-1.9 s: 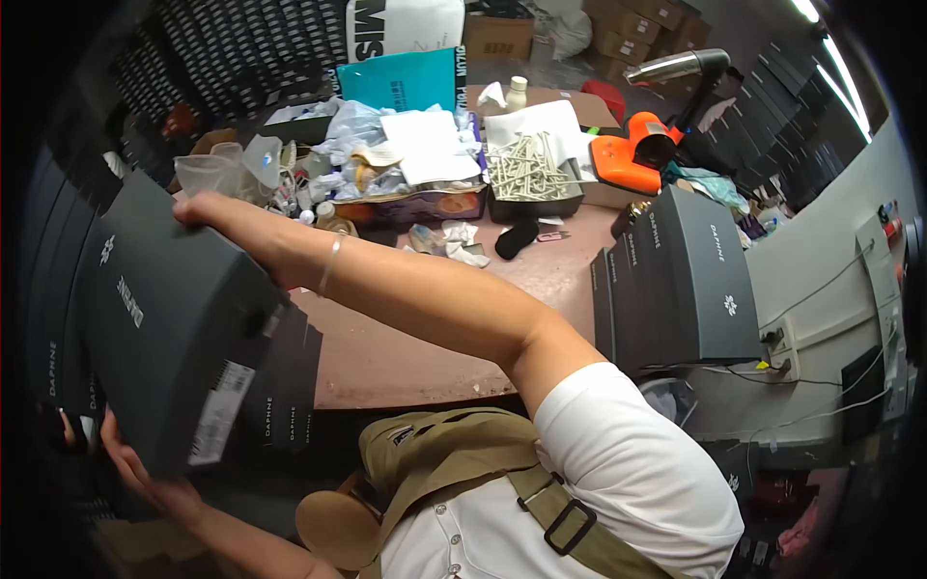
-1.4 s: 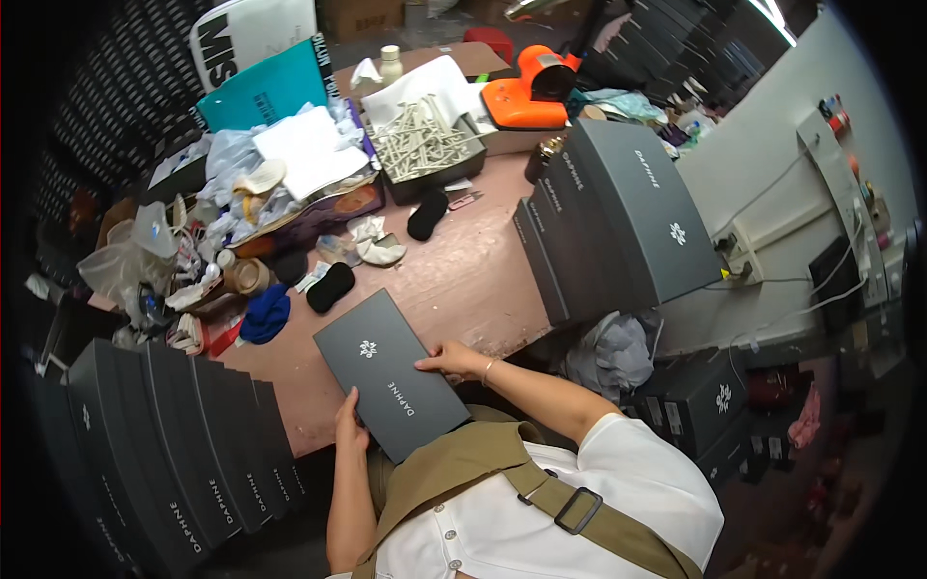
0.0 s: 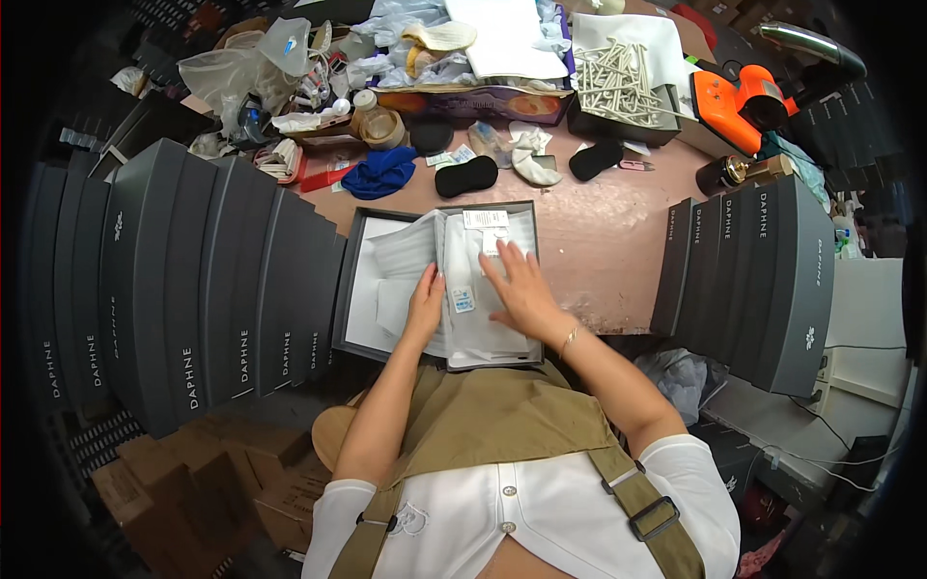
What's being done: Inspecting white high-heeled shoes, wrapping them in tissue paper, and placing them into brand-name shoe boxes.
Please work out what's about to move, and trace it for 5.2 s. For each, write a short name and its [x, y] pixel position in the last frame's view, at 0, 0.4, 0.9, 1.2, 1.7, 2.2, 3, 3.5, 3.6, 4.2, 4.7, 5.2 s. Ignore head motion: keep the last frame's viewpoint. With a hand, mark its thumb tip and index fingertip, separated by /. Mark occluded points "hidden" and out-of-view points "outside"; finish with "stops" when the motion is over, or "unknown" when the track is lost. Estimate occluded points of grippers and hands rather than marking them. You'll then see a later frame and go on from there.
dark gray shoebox base: [490, 287] [490, 287] [490, 287] [490, 287] [490, 287] [490, 287] [490, 287] [492, 285] [492, 282] [489, 270] [495, 264] [495, 264]
white high-heeled shoe: hidden hidden hidden hidden hidden hidden [501, 253] [501, 253] [501, 253] [501, 253] [487, 232] [449, 268]
white high-heeled shoe: hidden [490, 303] [490, 303] [485, 281] [572, 217] [627, 230] stops
white tissue shoe wrapper: hidden hidden hidden hidden hidden hidden [500, 260] [500, 260] [500, 260] [500, 260] [488, 235] [448, 268]
white tissue shoe wrapper: [482, 297] [482, 297] [482, 297] [484, 281] [573, 224] [627, 230] stops
white ribbed foam sheet: [427, 275] [425, 258] [425, 258] [425, 258] [425, 258] [484, 275] [507, 267] [496, 283] [493, 279] [487, 272] [492, 251] [492, 251]
white paper tags: [488, 227] [486, 222] [439, 275] [423, 286] [443, 302] [439, 300] hidden hidden hidden hidden hidden hidden
left hand: [444, 281]/[434, 267] [459, 279]/[456, 266] [451, 261]/[450, 247] [417, 282]/[421, 267] [449, 301]/[451, 282] [441, 306]/[439, 284] [492, 340]/[504, 312] [452, 277]/[438, 262] [446, 270]/[434, 259] [455, 256]/[443, 244] [477, 276]/[471, 263] [431, 301]/[451, 287]
right hand: [496, 309]/[486, 258] [489, 240]/[493, 220] [464, 290]/[454, 264] [487, 333]/[491, 296] [591, 282]/[591, 235] [506, 282]/[499, 263] [582, 343]/[579, 354] [537, 299]/[541, 272] [542, 291]/[542, 272] [528, 270]/[548, 232] [511, 217]/[507, 189] [519, 286]/[524, 278]

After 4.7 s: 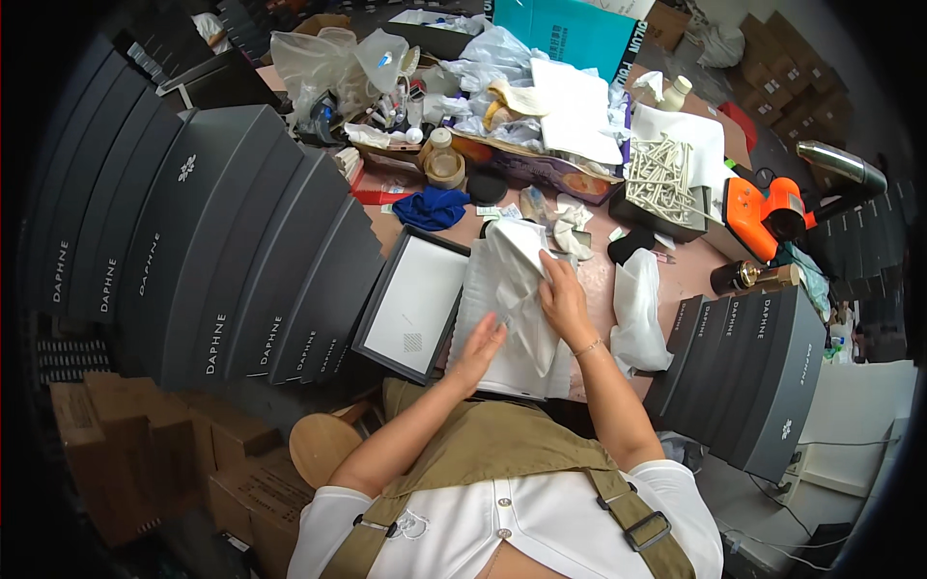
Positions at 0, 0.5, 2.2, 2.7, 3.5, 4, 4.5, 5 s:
white high-heeled shoe: [517, 289] [478, 314] [476, 300] [485, 351] [472, 366] [459, 360] [469, 373] [477, 397]
white tissue shoe wrapper: [517, 292] [476, 314] [413, 307] stops
crumpled paper stuffing ball: hidden hidden hidden [473, 310] [521, 305] stops
white toe shaper insert: hidden hidden hidden hidden hidden [513, 335] [520, 283] [520, 283]
left hand: [500, 327]/[493, 314] [454, 340]/[473, 331] [481, 312]/[450, 280] [456, 323]/[483, 320] [436, 337]/[468, 331] [425, 338]/[460, 334] [434, 337]/[459, 335] [443, 321]/[446, 313]
right hand: [542, 280]/[544, 254] [540, 343]/[546, 338] [510, 364]/[518, 356] [472, 329]/[486, 314] [469, 348]/[470, 341] [513, 349]/[516, 335] [441, 343]/[448, 347] [445, 356]/[447, 363]

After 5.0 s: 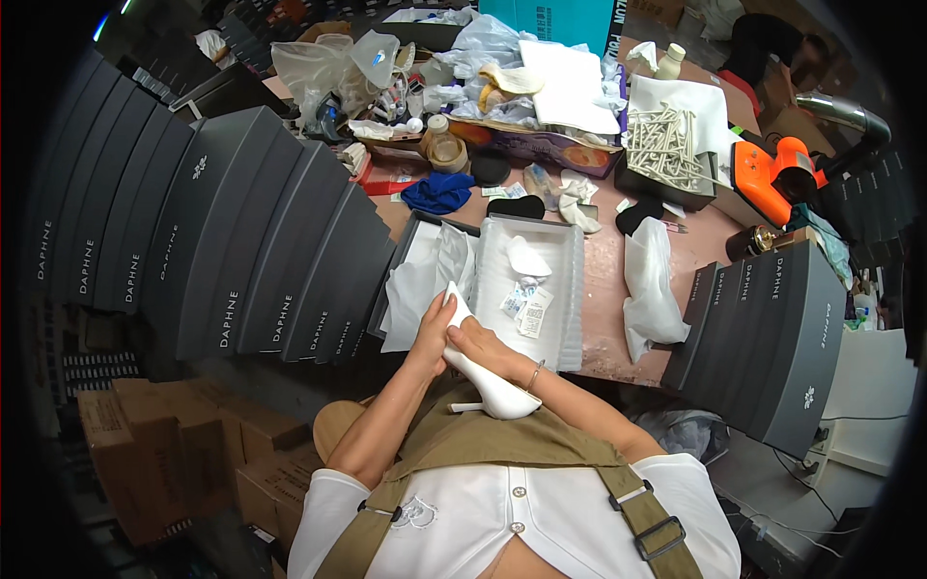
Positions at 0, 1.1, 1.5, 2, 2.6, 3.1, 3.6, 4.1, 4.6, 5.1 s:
white high-heeled shoe: [485, 369] [492, 373] [482, 359] [479, 356] [482, 329] [475, 334] [487, 328] [483, 334] [493, 338] [504, 336]
crumpled paper stuffing ball: [526, 276] [526, 276] [526, 276] [526, 276] [526, 276] [526, 276] [526, 276] [525, 273] [477, 307] [502, 304]
white toe shaper insert: [527, 258] [527, 258] [527, 258] [527, 258] [478, 311] [468, 312] [477, 309] [476, 309] hidden hidden
left hand: [450, 295]/[455, 289] [470, 305]/[483, 295] [453, 294]/[475, 292] [463, 300]/[475, 285] [449, 307]/[471, 301] [467, 321]/[465, 305] [483, 317]/[467, 302] [469, 317]/[465, 308] [478, 316]/[471, 304] [500, 330]/[479, 305]
right hand: [450, 327]/[456, 337] [477, 347]/[479, 343] [499, 376]/[481, 357] [499, 361]/[481, 366] [486, 333]/[498, 331] [524, 256]/[520, 244] [496, 326]/[489, 306] [515, 297]/[510, 258] [483, 323]/[487, 307] [501, 310]/[512, 261]

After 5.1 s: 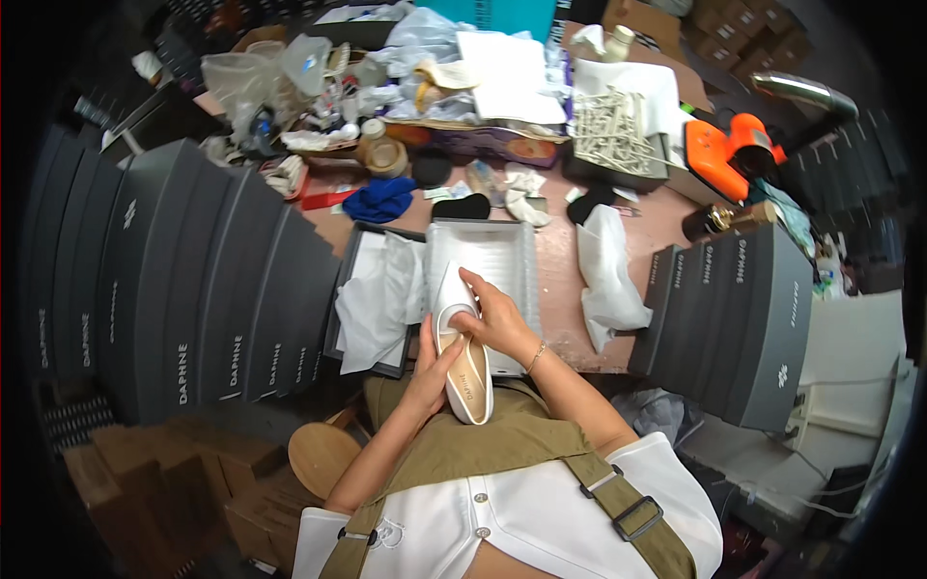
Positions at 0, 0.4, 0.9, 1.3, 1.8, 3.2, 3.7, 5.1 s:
white high-heeled shoe: [463, 347] [475, 303] stops
white high-heeled shoe: [608, 275] [609, 272] [430, 285] [386, 324] [364, 351] [416, 305] [414, 302] [430, 349]
white tissue shoe wrapper: [608, 275] [608, 277] [430, 280] [384, 317] [367, 347] [361, 284] stops
crumpled paper stuffing ball: [458, 314] [482, 288] stops
crumpled paper stuffing ball: hidden hidden hidden hidden hidden [400, 281] [411, 277] [479, 248]
left hand: [459, 341]/[435, 315] [470, 334]/[458, 305] [410, 312]/[409, 289] [314, 327]/[367, 296] [308, 364]/[342, 332] [372, 292]/[427, 279] [372, 270]/[421, 275] [388, 314]/[428, 307]
right hand: [458, 320]/[464, 268] [601, 298]/[618, 272] [470, 280]/[486, 225] [397, 338]/[391, 274] [404, 445]/[376, 419] [456, 357]/[446, 353] [565, 215]/[575, 214] [422, 331]/[423, 324]

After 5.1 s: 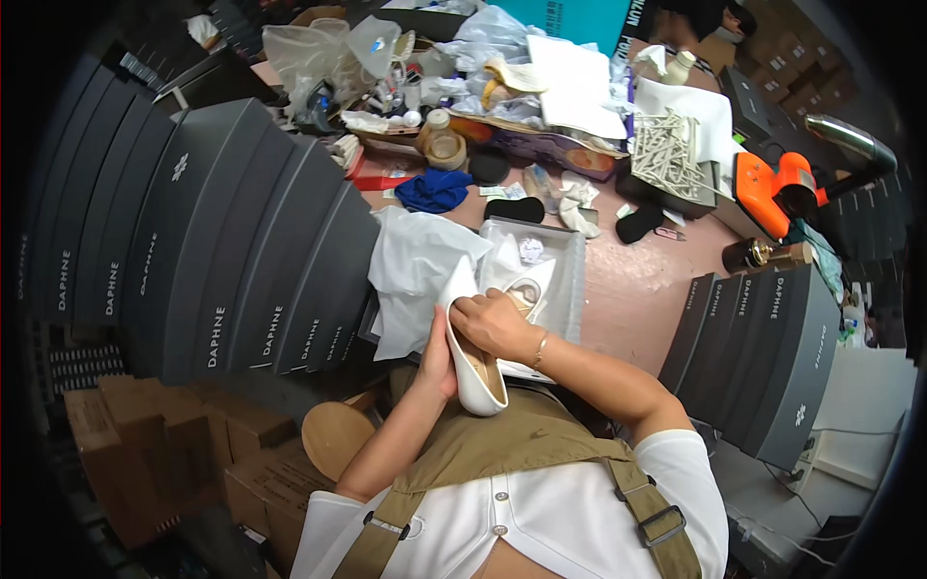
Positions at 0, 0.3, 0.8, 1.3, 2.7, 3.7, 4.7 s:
white high-heeled shoe: [471, 345] [457, 346] [467, 338] [469, 372] [483, 384] [464, 357] [463, 344]
white toe shaper insert: hidden [455, 330] [549, 257] [549, 257] [549, 257] [549, 257] [454, 324]
left hand: [432, 304]/[472, 303] [414, 316]/[455, 313] [426, 308]/[452, 301] [418, 285]/[438, 292] [448, 301]/[465, 302] [422, 311]/[459, 295] [450, 326]/[469, 320]
right hand: [464, 326]/[466, 319] [477, 349]/[480, 342] [434, 320]/[439, 311] [426, 353]/[425, 343] [465, 350]/[473, 346] [530, 291]/[517, 281] [509, 274]/[508, 262]

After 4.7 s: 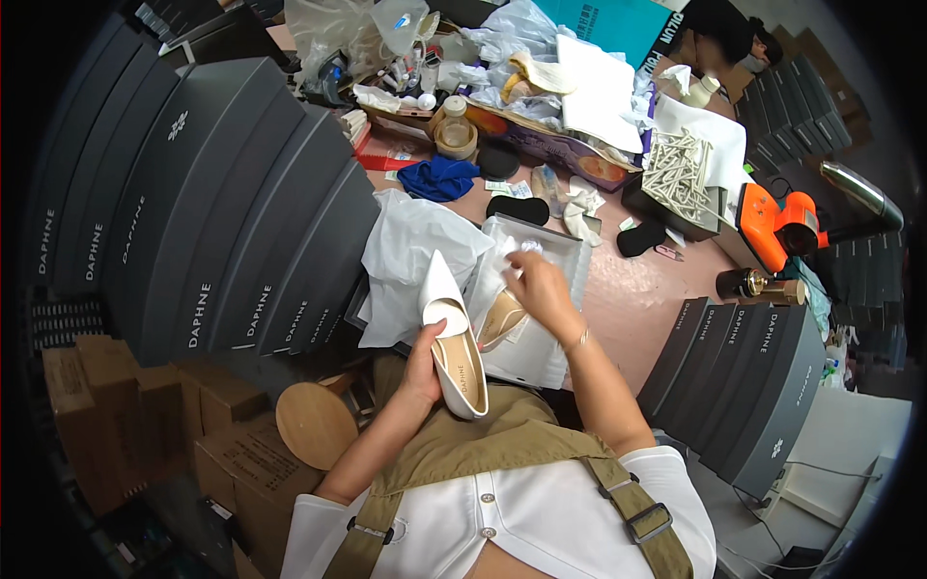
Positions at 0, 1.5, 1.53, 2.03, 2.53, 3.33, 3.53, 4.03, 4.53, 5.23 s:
white high-heeled shoe: [503, 316] [503, 316] [503, 316] [503, 316] [503, 316] [503, 316] [505, 319] [531, 317] [529, 321] [508, 345]
white high-heeled shoe: [453, 340] [459, 343] [457, 343] [463, 341] [474, 343] [479, 296] [543, 311] [587, 332] [622, 338] [568, 354]
crumpled paper stuffing ball: [525, 297] [525, 297] [525, 297] [525, 297] [525, 297] [527, 300] [528, 300] [529, 302] [539, 284] hidden
crumpled paper stuffing ball: [530, 249] [541, 247] [538, 245] [458, 317] [473, 319] [483, 279] [552, 277] [596, 315] [628, 300] hidden
left hand: [443, 320]/[462, 316] [447, 316]/[451, 312] [444, 315]/[448, 312] [453, 319]/[443, 302] [461, 317]/[449, 290] [437, 325]/[480, 335] [478, 334]/[488, 342] [501, 340]/[494, 303] [475, 320]/[513, 325] [450, 351]/[488, 352]
right hand: [508, 275]/[509, 262] [534, 260]/[540, 242] [532, 259]/[538, 243] [469, 337]/[477, 317] [473, 331]/[485, 264] [485, 290]/[522, 224] [547, 311]/[562, 274] [595, 340]/[604, 330] [638, 351]/[605, 345] [574, 362]/[548, 361]

